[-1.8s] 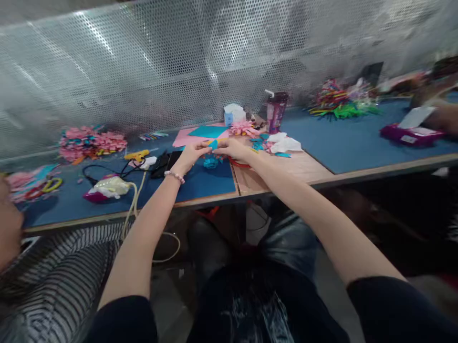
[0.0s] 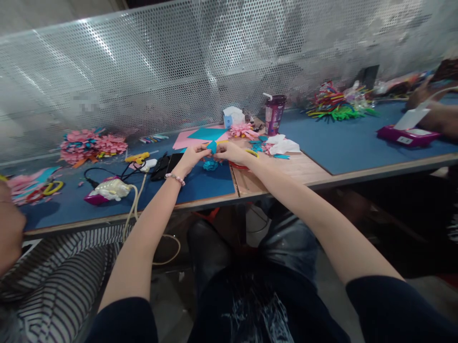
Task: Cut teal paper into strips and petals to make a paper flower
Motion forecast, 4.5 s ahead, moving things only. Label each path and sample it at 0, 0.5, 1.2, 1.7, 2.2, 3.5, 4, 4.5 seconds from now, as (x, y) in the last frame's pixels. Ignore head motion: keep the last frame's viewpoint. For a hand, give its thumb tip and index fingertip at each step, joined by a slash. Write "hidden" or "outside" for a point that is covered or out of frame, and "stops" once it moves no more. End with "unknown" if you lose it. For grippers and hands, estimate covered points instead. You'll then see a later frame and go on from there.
left hand: (211, 151)/(210, 153) (211, 152)/(210, 153) (214, 152)/(213, 152) (213, 151)/(211, 153) (213, 151)/(212, 151) (209, 148)/(208, 147) (208, 146)/(206, 142) (208, 149)/(208, 141)
right hand: (213, 157)/(215, 157) (213, 157)/(214, 156) (214, 157)/(214, 156) (212, 157)/(214, 157) (211, 157)/(214, 159) (212, 156)/(211, 146) (213, 150)/(210, 147) (210, 151)/(209, 150)

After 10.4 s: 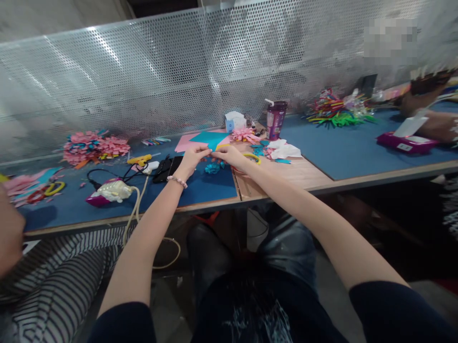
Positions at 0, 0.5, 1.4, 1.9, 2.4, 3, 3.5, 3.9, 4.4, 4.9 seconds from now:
small folded teal paper piece: (213, 149) (213, 148) (213, 151) (220, 142) (229, 138) (233, 144) stops
left hand: (212, 151)/(211, 150) (213, 152)/(211, 151) (214, 156)/(212, 152) (219, 148)/(218, 143) (227, 140)/(226, 139) (231, 147)/(230, 147) (231, 150)/(227, 149) (230, 148)/(226, 148) (231, 148)/(230, 150) (231, 147)/(231, 150)
right hand: (210, 154)/(213, 159) (211, 156)/(216, 161) (215, 153)/(216, 153) (223, 144)/(224, 147) (230, 141)/(231, 145) (235, 148)/(235, 150) stops

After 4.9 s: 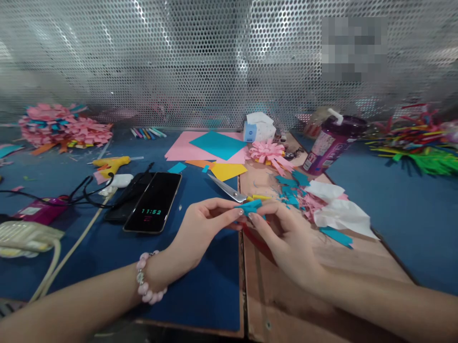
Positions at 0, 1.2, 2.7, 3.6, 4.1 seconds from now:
small folded teal paper piece: (250, 207) (253, 210) (252, 209) (254, 219) (252, 221)
left hand: (244, 210)/(243, 210) (243, 211)/(242, 211) (241, 207)/(240, 212) (240, 213)/(239, 217) (240, 216)/(239, 221)
right hand: (252, 213)/(254, 220) (255, 210)/(261, 202) (253, 209)/(250, 214) (245, 217)/(244, 220) (243, 220)/(243, 226)

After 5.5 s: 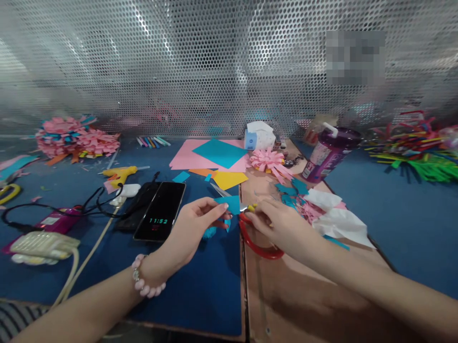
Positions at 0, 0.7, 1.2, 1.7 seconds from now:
small folded teal paper piece: (229, 205) (211, 188) (200, 177) (197, 175)
scissors with red and yellow handles: (247, 212) (248, 205) (244, 194) (257, 199)
left hand: (229, 205)/(225, 213) (214, 191)/(208, 191) (201, 180)/(197, 184) (199, 177)/(196, 183)
right hand: (248, 216)/(257, 224) (252, 210)/(259, 217) (261, 216)/(249, 212) (264, 227)/(261, 232)

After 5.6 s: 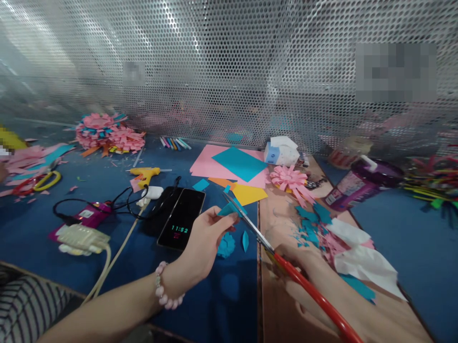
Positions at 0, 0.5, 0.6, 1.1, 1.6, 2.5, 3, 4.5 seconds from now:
small folded teal paper piece: (228, 210) (228, 210) (228, 210) (228, 210) (229, 210) (185, 176) (176, 174) (184, 174)
scissors with red and yellow handles: (276, 257) (276, 257) (276, 257) (277, 257) (276, 258) (253, 197) (255, 187) (255, 187)
left hand: (237, 215)/(226, 219) (237, 215)/(226, 217) (237, 215)/(226, 216) (236, 215)/(227, 215) (236, 215)/(227, 217) (193, 178)/(189, 180) (184, 175)/(181, 178) (189, 177)/(187, 178)
right hand: (288, 278)/(296, 281) (292, 279)/(300, 283) (294, 279)/(301, 284) (288, 281)/(297, 286) (282, 283)/(281, 278) (258, 206)/(262, 204) (221, 199)/(224, 193) (225, 191)/(227, 192)

